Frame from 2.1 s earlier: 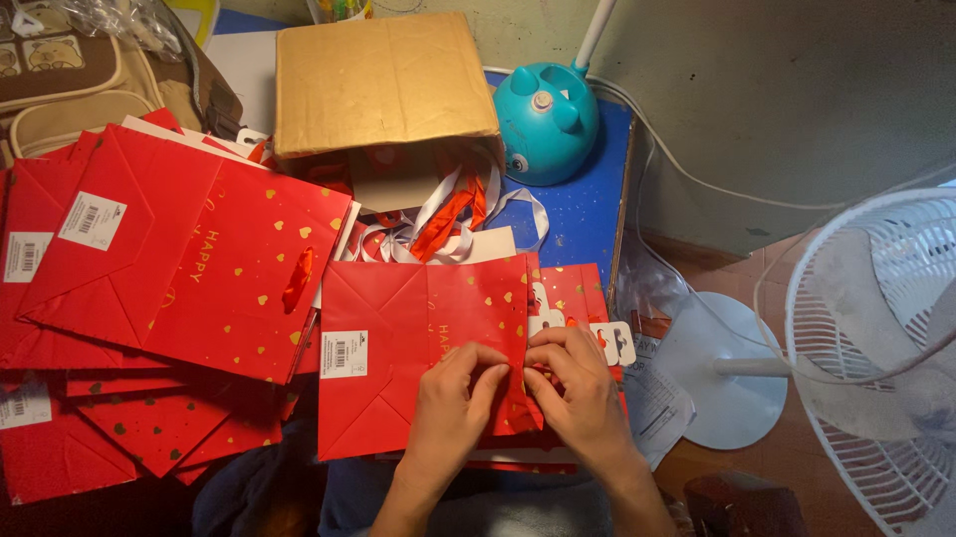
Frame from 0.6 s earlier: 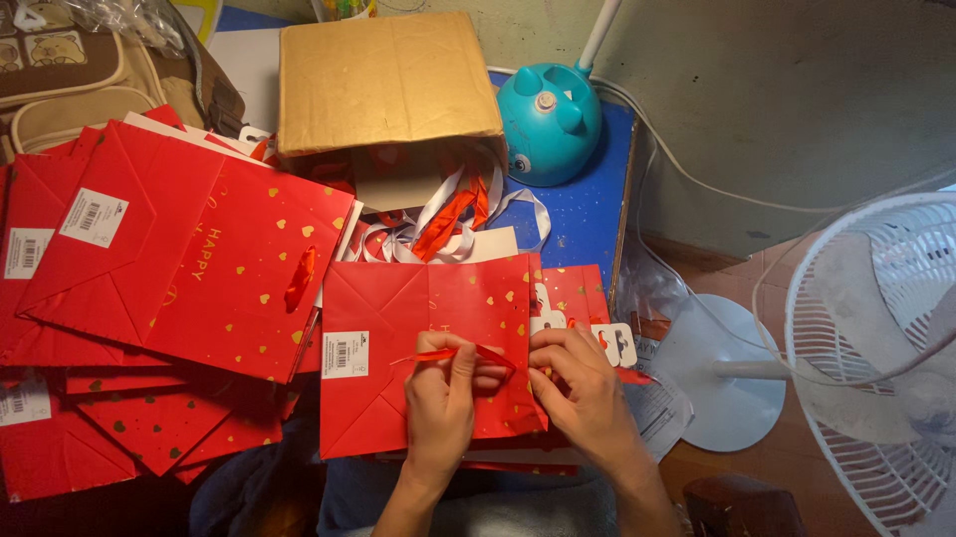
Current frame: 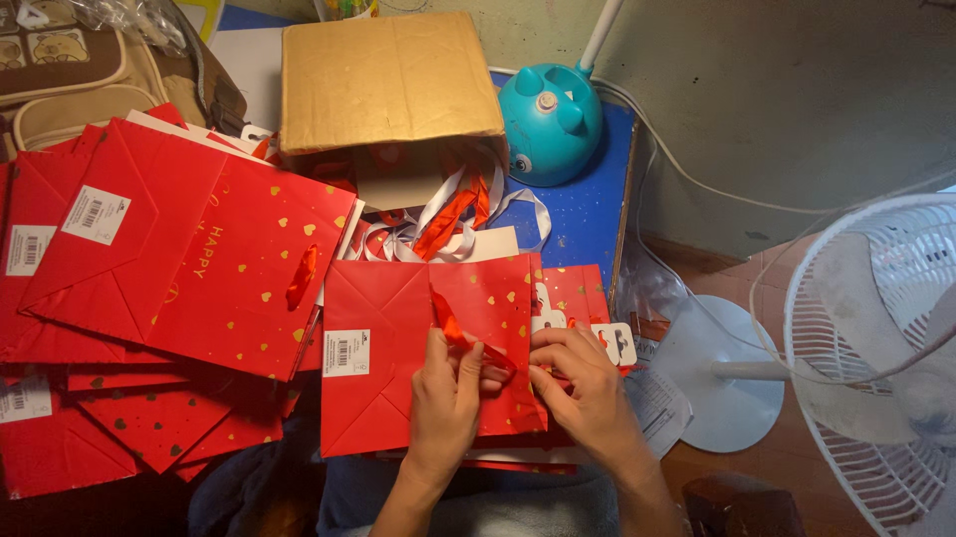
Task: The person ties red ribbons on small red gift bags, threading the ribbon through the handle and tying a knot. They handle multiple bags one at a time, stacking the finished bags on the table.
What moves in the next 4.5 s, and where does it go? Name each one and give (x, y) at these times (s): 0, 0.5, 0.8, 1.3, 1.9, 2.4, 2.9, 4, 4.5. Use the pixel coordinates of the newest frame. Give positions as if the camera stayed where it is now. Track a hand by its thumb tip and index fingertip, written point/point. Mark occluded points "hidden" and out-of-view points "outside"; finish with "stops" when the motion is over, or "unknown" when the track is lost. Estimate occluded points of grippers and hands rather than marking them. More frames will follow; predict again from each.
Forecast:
red satin ribbon: (466, 340) (446, 343) (444, 354) (427, 378) (474, 367) (516, 367) (500, 364) (503, 343) (481, 333)
left hand: (481, 345)/(473, 339) (488, 347)/(490, 343) (503, 360)/(499, 362) (353, 381)/(361, 365) (456, 320)/(458, 313) (514, 318)/(504, 320) (510, 312)/(505, 316) (479, 335)/(492, 356) (412, 310)/(441, 290)
right hand: (532, 374)/(534, 363) (537, 374)/(537, 361) (536, 366)/(533, 354) (540, 363)/(546, 357) (542, 369)/(550, 316) (539, 370)/(542, 316) (541, 330)/(535, 309) (552, 338)/(559, 297) (547, 328)/(546, 321)

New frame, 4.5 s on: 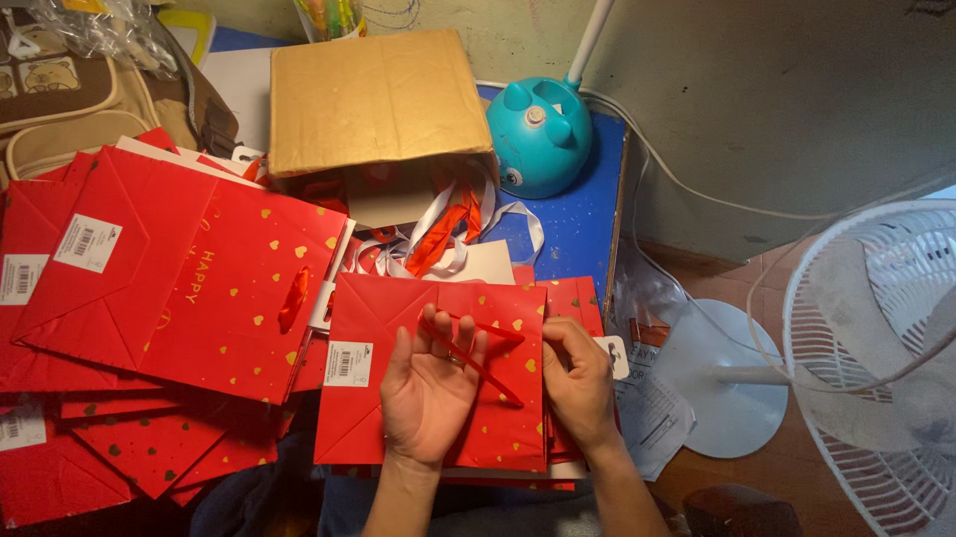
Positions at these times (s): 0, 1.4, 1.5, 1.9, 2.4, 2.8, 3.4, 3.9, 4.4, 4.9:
red gift bag with gold hearts: (435, 374) (431, 375) (431, 375) (430, 372) (438, 372) (431, 374) (453, 356) (509, 323) (162, 290) (128, 308)
red satin ribbon: (471, 351) (588, 328) (594, 333) (631, 317) (651, 316) (546, 426) (579, 399) (609, 374) (318, 304) (244, 265)
left hand: (400, 329)/(429, 309) (482, 350)/(510, 352) (484, 351)/(512, 351) (506, 368)/(493, 329) (556, 418)/(521, 351) (501, 401)/(506, 349) (487, 435)/(495, 375) (567, 444)/(582, 416) (357, 479)/(343, 455) (295, 379)/(282, 350)
right hand: (539, 343)/(538, 336) (614, 327)/(603, 320) (627, 330)/(597, 325) (687, 334)/(655, 315) (732, 360)/(687, 322) (562, 426)/(528, 411) (566, 405)/(556, 388) (648, 360)/(687, 296) (347, 301)/(369, 239) (377, 331)/(365, 306)

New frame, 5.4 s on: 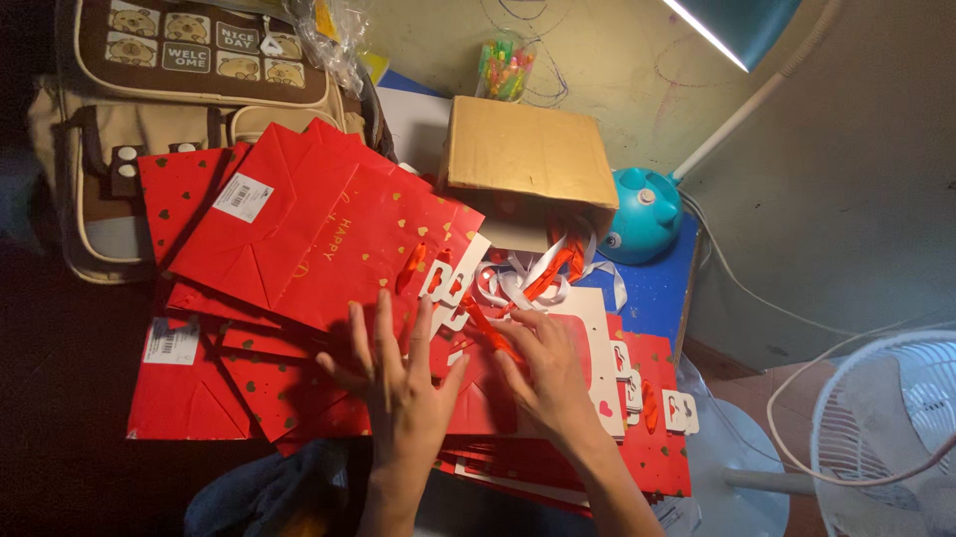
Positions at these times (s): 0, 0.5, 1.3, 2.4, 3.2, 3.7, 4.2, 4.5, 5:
white and red gift bag with pink camera print: (508, 376) (508, 376) (508, 376) (508, 376) (539, 370) (568, 366) stops
red satin ribbon: hidden hidden (534, 301) (576, 316) (613, 366) (596, 369) (715, 457) (693, 393) (707, 399)
white satin ribbon: (508, 283) (508, 283) (525, 289) (564, 325) (579, 306) (544, 317) (576, 335) (550, 316) (550, 316)
left hand: (462, 362)/(429, 307) (446, 344)/(425, 283) (514, 362)/(486, 324) (518, 366)/(492, 330) (610, 380)/(613, 355) (525, 329)/(519, 298) (532, 339)/(546, 287) (599, 387)/(605, 365) (639, 406)/(606, 339)
right hand: (501, 356)/(500, 324) (475, 368)/(475, 335) (547, 338)/(545, 310) (582, 385)/(585, 376) (652, 402)/(661, 397) (678, 429)/(687, 426) (804, 471)/(837, 464) (641, 389)/(639, 377) (646, 386)/(643, 376)

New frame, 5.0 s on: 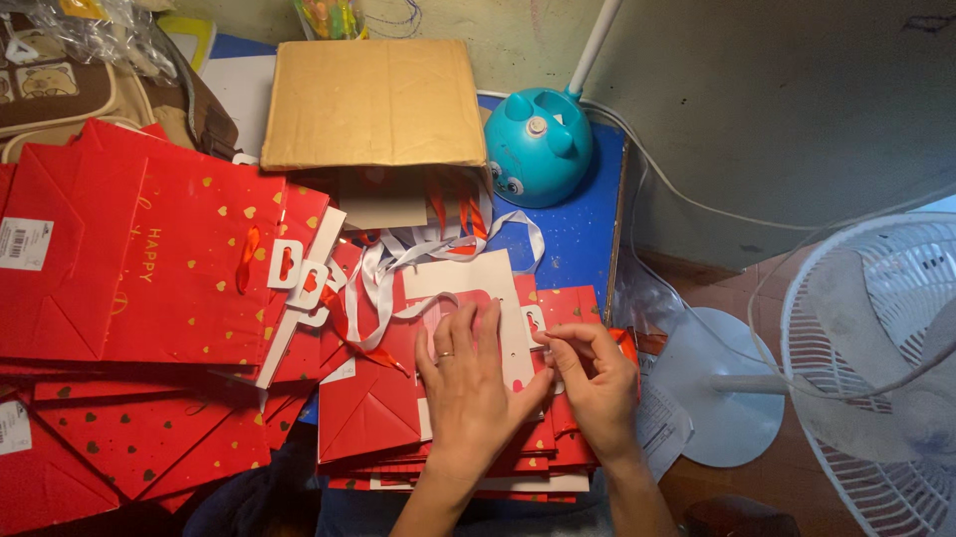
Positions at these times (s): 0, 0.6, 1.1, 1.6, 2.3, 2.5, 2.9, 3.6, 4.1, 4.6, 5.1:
white and red gift bag with pink camera print: (427, 355) (424, 362) (411, 362) (407, 363) (407, 366) (406, 364) (407, 367) (403, 365) (403, 368) stops
red satin ribbon: (623, 346) (616, 358) (597, 351) (596, 358) (462, 362) (453, 361) (455, 363) (454, 355) (443, 353) (423, 351) (417, 355)
left hand: (545, 371)/(493, 305) (504, 386)/(487, 338) (479, 396)/(480, 348) (476, 386)/(485, 358) (436, 358)/(440, 353) (415, 350)/(422, 343) (438, 376)/(439, 370) (449, 354)/(449, 357) (450, 357)/(454, 352) (443, 359)/(457, 357) (476, 383)/(484, 375)
right hand: (555, 344)/(551, 333) (532, 359)/(541, 351) (503, 380)/(510, 374) (499, 381)/(505, 371) (499, 387)/(504, 377) (501, 389)/(505, 379) (510, 387)/(509, 377) (504, 384)/(508, 376) (506, 393)/(505, 379) (504, 391)/(505, 381) (506, 387)/(513, 381)

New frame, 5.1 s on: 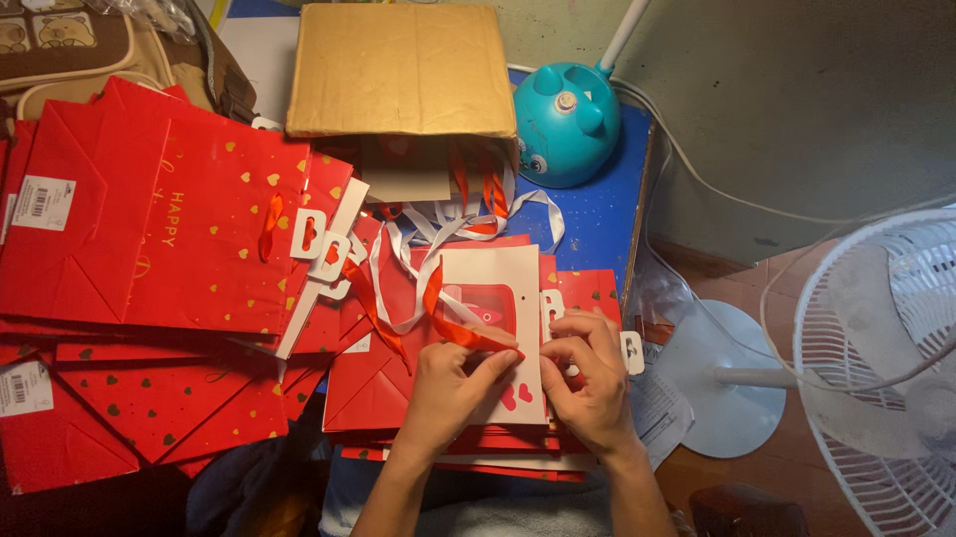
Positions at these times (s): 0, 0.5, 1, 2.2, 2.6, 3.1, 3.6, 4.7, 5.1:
red satin ribbon: (448, 325) (449, 315) (432, 320) (377, 381) (506, 345) (507, 344) (505, 340) (469, 291) (472, 286)
left hand: (508, 356)/(515, 348) (483, 334)/(488, 328) (446, 320)/(467, 321) (202, 408)/(238, 389) (505, 315)/(494, 321) (508, 311)/(497, 317) (515, 297)/(499, 302) (397, 280)/(406, 265) (429, 286)/(438, 270)
right hand: (538, 362)/(546, 356) (537, 363)/(545, 355) (543, 353)/(539, 349) (528, 350)/(537, 342) (528, 352)/(539, 326) (530, 357)/(539, 306) (544, 305)/(542, 284) (553, 290)/(556, 283) (536, 296)/(538, 275)

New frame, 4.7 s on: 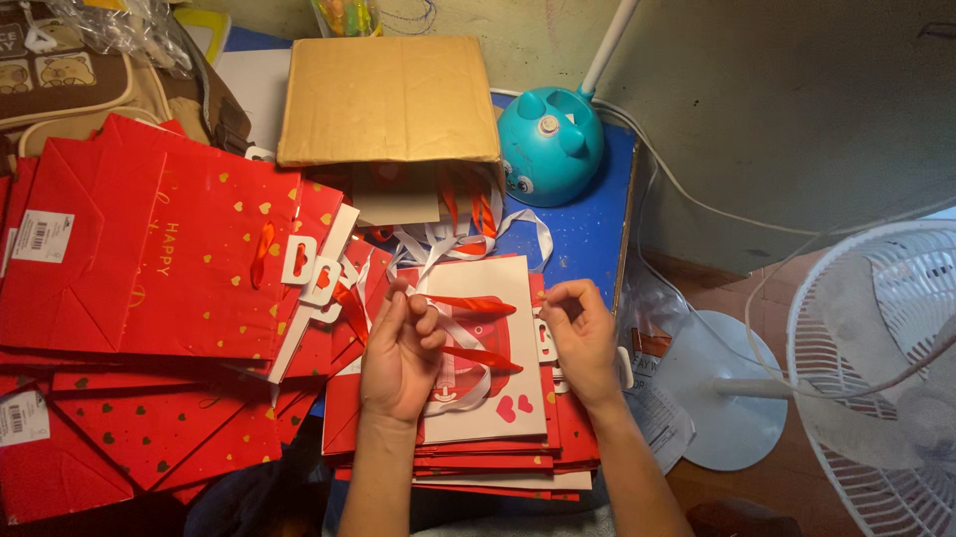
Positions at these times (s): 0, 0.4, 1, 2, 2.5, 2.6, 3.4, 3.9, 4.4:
white and red gift bag with pink camera print: (436, 357) (434, 353) (432, 355) (432, 355) (432, 355) (432, 356) (403, 370) (385, 370) (434, 404)
red satin ribbon: (466, 306) (469, 301) (473, 308) (497, 318) (546, 300) (557, 296) (474, 331) (482, 324) (528, 360)
left hand: (395, 297)/(404, 282) (426, 302)/(435, 287) (433, 306)/(446, 291) (469, 315)/(481, 298) (483, 318)/(487, 293) (490, 320)/(493, 296) (484, 364)/(461, 304) (470, 365)/(448, 307) (522, 437)/(500, 381)
right hand: (548, 303)/(551, 296) (532, 309)/(533, 289) (551, 299)/(550, 282) (551, 293)/(550, 291) (571, 290)/(567, 289) (591, 289)/(588, 286) (513, 402)/(500, 318) (545, 393)/(528, 324) (540, 385)/(539, 366)

